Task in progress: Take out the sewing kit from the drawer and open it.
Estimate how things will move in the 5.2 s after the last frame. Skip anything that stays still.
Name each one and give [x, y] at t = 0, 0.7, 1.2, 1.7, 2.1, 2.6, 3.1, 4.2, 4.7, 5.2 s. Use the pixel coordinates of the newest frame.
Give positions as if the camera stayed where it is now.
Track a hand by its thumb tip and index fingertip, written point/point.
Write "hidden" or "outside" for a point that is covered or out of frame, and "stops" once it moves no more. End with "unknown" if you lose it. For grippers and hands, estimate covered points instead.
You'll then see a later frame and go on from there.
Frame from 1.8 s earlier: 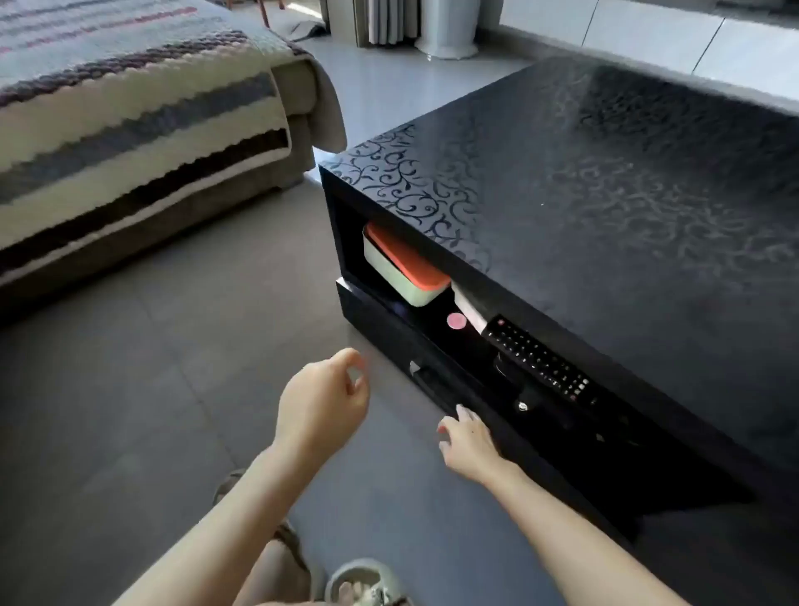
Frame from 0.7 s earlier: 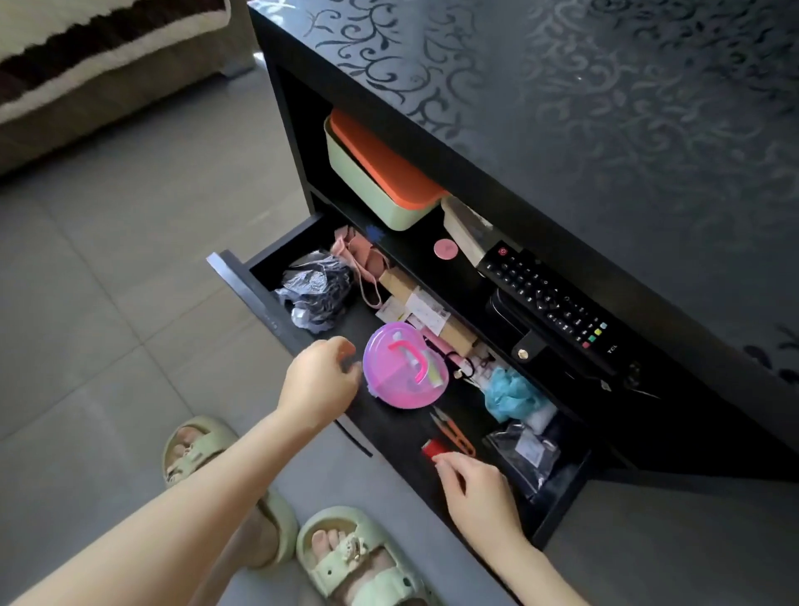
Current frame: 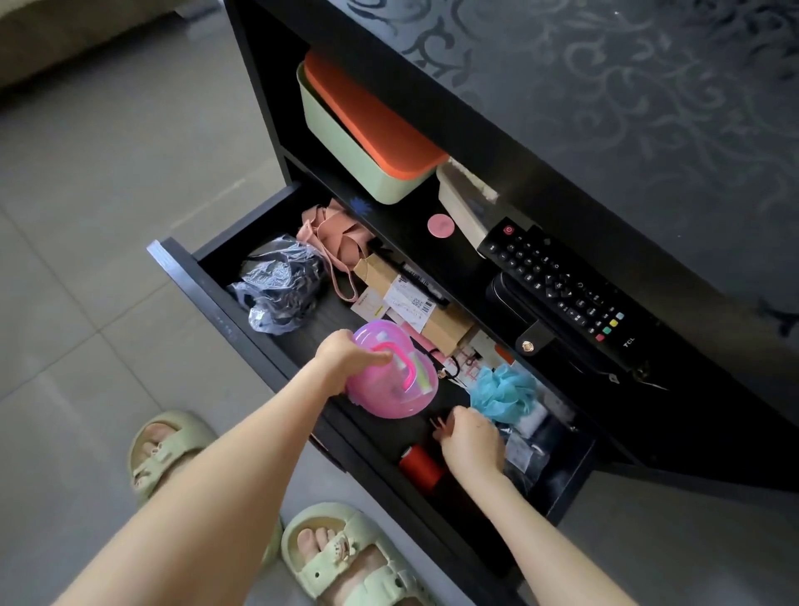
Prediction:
black drawer: [368, 381] [403, 431] outside stops
pink sewing kit box with clear lid: [391, 370] [318, 356] [464, 345] outside outside outside outside outside outside outside
orange thread snips: [441, 426] [432, 497] outside hidden outside outside hidden hidden outside outside
left hand: [396, 355]/[366, 350] [321, 334]/[275, 332] [442, 266]/[369, 296] outside/[766, 139] outside outside outside outside outside outside
right hand: [442, 422]/[449, 419] [416, 492]/[431, 459] [646, 388]/[638, 403] outside outside outside outside outside outside outside

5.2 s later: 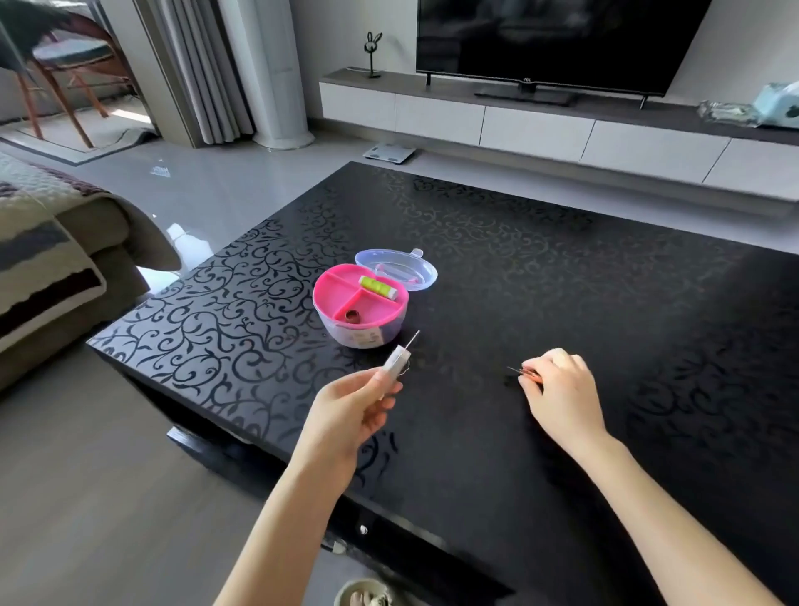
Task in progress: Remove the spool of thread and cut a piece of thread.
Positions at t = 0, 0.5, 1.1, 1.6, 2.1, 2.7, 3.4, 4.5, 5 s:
orange thread snips: [526, 374] [565, 392] stops
white thread spool: [393, 366] [432, 394] [434, 393] [427, 387] [430, 391] [443, 394] [445, 391] [426, 393] [413, 399]
sewing needle: [411, 340] [451, 361] [469, 365] [454, 359] [460, 368] hidden hidden [434, 439] [448, 409]
long piece of white thread: hidden hidden hidden hidden hidden hidden hidden [453, 371] [470, 367]
left hand: [393, 369]/[401, 372] [428, 394]/[445, 399] [431, 395]/[442, 396] [423, 384]/[432, 388] [427, 387]/[435, 387] [427, 364]/[461, 397] [456, 398]/[459, 390] [429, 371]/[451, 384] [428, 378]/[425, 383]
right hand: [526, 391]/[529, 381] [438, 392]/[428, 395] [506, 303]/[504, 325] [583, 399]/[568, 382] [566, 385]/[564, 382] [449, 399]/[441, 387] [447, 389]/[449, 390] [467, 350]/[470, 353] [514, 329]/[519, 308]

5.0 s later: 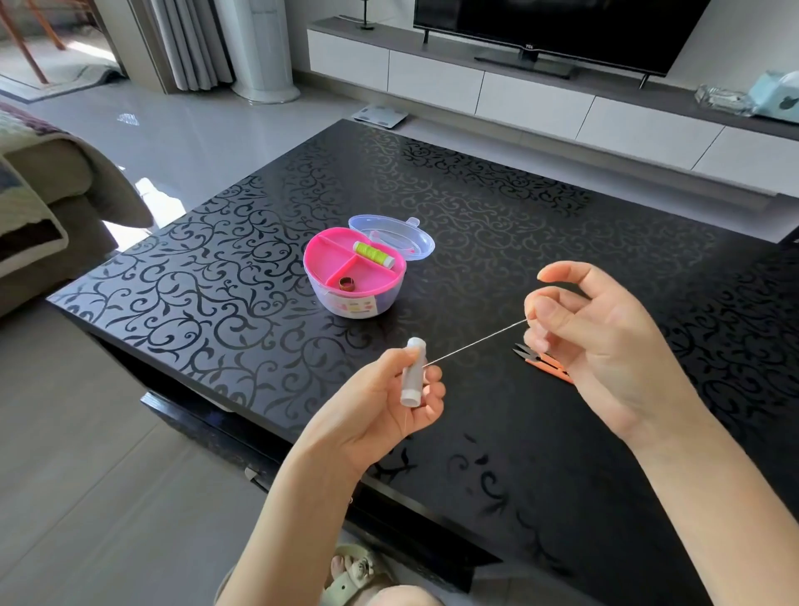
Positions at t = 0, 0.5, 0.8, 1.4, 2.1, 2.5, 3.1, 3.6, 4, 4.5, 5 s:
white thread spool: [413, 372] [427, 357] [424, 359] [429, 363] [462, 379] [396, 355] [394, 352] [402, 343] [366, 315] [362, 337] [502, 383]
sewing needle: [448, 383] [463, 354] [463, 363] [455, 332] [463, 345] [466, 350] [457, 328] stops
long piece of white thread: [477, 341] [516, 347] [497, 405] [502, 363] [481, 412] [438, 404] [461, 351] [593, 261] [643, 267] [545, 384] [778, 407]
left hand: [429, 351]/[427, 357] [407, 327]/[424, 343] [430, 339]/[422, 340] [422, 352]/[437, 361] [460, 364]/[465, 376] [394, 344]/[400, 361] [393, 331]/[421, 341] [410, 348]/[415, 314] [362, 300]/[368, 324] [357, 318]/[377, 350] [515, 353]/[535, 393]
right hand: [529, 302]/[536, 281] [632, 335]/[624, 304] [592, 469]/[576, 423] [599, 375]/[641, 368] [490, 369]/[482, 377] [490, 357]/[496, 367] [486, 372]/[474, 403] [781, 172]/[758, 215] outside [781, 341]/[780, 330] [522, 426]/[491, 376]

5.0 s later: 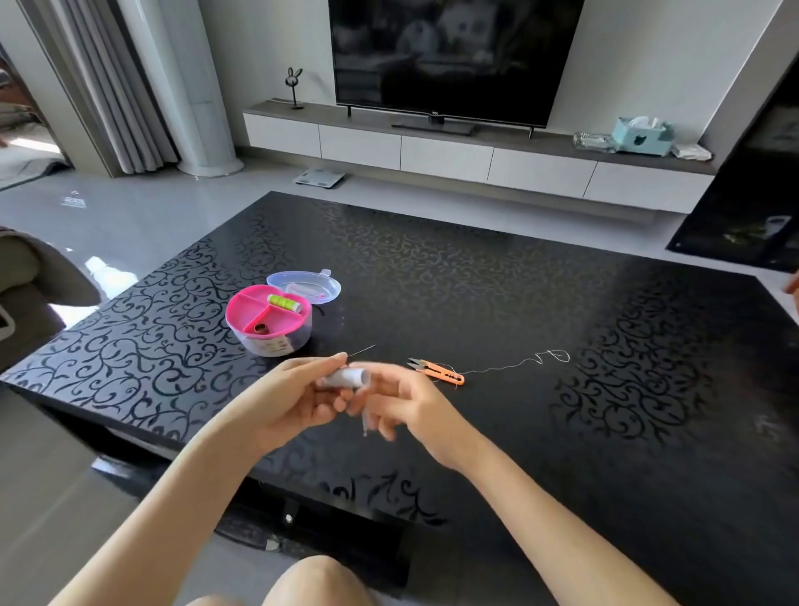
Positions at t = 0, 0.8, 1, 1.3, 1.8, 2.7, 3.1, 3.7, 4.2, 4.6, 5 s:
orange thread snips: [437, 371] [437, 371] [437, 371] [437, 371] [437, 371] [437, 371] [437, 371] [437, 371] [437, 371] [437, 371] [417, 366]
white thread spool: [343, 377] [317, 400] [305, 405] [253, 396] [191, 379] [325, 407] [229, 389] [89, 322] [311, 355] [279, 401] [260, 392]
long piece of white thread: [512, 365] [477, 375] [477, 376] [405, 416] [487, 438] [529, 471] [454, 460] [454, 475] [509, 458] [489, 444] [408, 434]
left hand: [352, 356]/[365, 381] [324, 376]/[336, 400] [312, 381]/[322, 403] [254, 382]/[261, 396] [187, 368]/[191, 377] [329, 372]/[330, 402] [226, 368]/[228, 384] [84, 319]/[81, 333] [309, 325]/[317, 350] [287, 378]/[290, 402] [263, 373]/[269, 395]
right hand: [365, 406]/[344, 375] [306, 436]/[306, 381] [331, 414]/[321, 427] [431, 409]/[432, 433] [559, 469]/[566, 495] [362, 406]/[355, 436] [489, 387]/[481, 408] [440, 405]/[462, 442] [320, 395]/[316, 338] [350, 364]/[337, 395] [424, 351]/[434, 354]

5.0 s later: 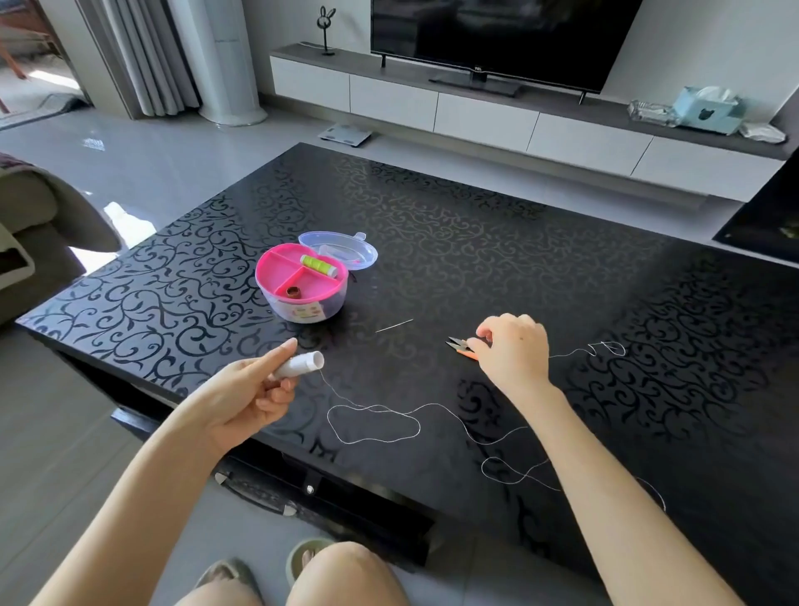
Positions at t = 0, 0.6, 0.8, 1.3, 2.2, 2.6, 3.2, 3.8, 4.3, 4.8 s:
orange thread snips: [466, 349] [481, 298] [499, 269] [381, 325] [450, 345] [476, 342] [497, 396] [366, 387] [360, 376] [371, 368]
white thread spool: [298, 365] [307, 322] [316, 303] [335, 324] [271, 417] [256, 418] [270, 361] [316, 361] [332, 359] [332, 364]
long piece of white thread: [462, 427] [470, 435] [474, 437] [514, 401] [398, 408] [404, 414] [428, 428] [532, 462] [537, 457] [540, 454]
left hand: [301, 343]/[309, 370] [308, 299]/[325, 319] [318, 284]/[333, 307] [345, 296]/[349, 325] [320, 360]/[301, 404] [301, 369]/[289, 380] [308, 341]/[295, 370] [345, 330]/[375, 363] [354, 328]/[385, 367] [350, 331]/[348, 386]
right hand: [471, 332]/[481, 336] [481, 295]/[479, 305] [504, 269]/[499, 275] [341, 340]/[337, 342] [411, 358]/[420, 367] [430, 349]/[439, 363] [471, 391]/[497, 360] [371, 387]/[369, 359] [380, 389]/[375, 373] [379, 366]/[375, 350]

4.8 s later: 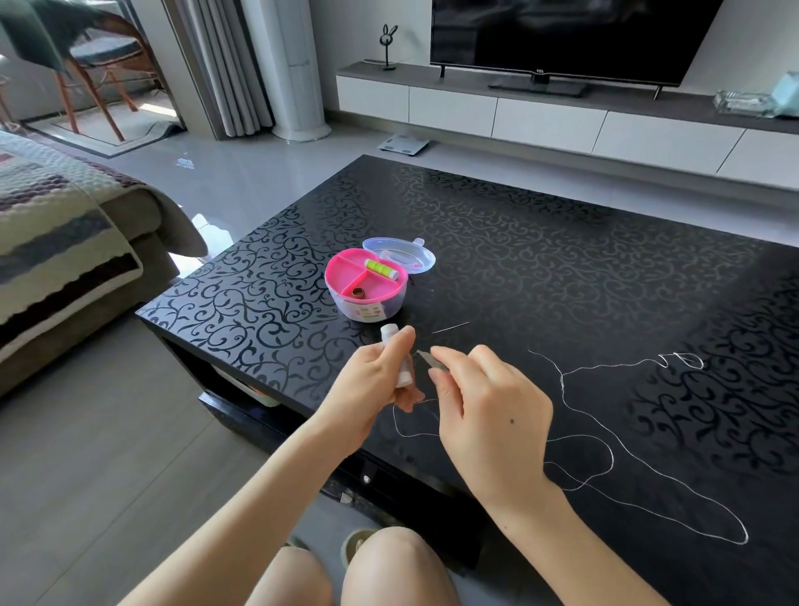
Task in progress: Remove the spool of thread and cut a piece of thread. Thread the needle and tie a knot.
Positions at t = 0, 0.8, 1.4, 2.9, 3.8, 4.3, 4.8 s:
orange thread snips: [432, 361] [497, 326] [532, 308] stops
white thread spool: [397, 355] [401, 333] [403, 312] hidden [348, 271] stops
long piece of white thread: [599, 456] [507, 425] [565, 391] [462, 380] [554, 398] [447, 396] [452, 392]
left hand: [411, 328]/[410, 378] [412, 311]/[404, 364] [411, 290]/[410, 339] [370, 249]/[365, 245] [422, 335]/[410, 366] [405, 329]/[426, 370] [443, 349]/[450, 357]
right hand: [440, 360]/[435, 346] [501, 331]/[504, 323] [418, 303]/[407, 316] [449, 283]/[439, 297] [426, 368]/[423, 362] [446, 376]/[446, 387] [454, 368]/[449, 380]

